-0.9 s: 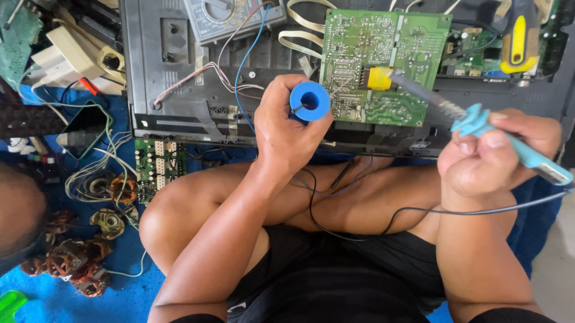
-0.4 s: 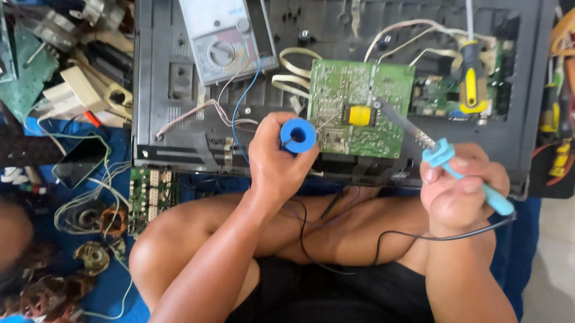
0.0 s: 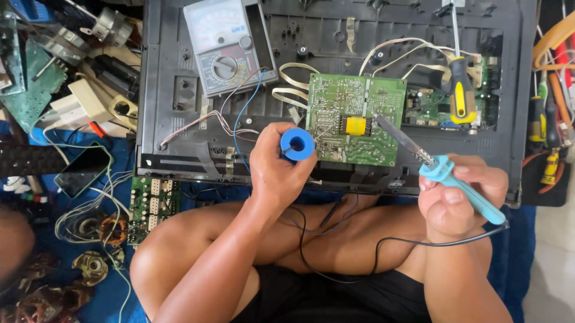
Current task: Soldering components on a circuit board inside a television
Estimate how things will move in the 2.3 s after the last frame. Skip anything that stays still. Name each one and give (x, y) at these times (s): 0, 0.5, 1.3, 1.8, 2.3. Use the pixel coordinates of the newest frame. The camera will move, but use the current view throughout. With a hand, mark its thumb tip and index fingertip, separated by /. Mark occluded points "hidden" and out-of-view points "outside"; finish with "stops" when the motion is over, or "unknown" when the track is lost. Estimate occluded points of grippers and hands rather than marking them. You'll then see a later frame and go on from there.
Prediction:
light blue soldering iron: (438, 169) (422, 164) (407, 164) stops
right hand: (451, 188)/(461, 176) (435, 178)/(443, 168) (420, 174)/(425, 165) stops

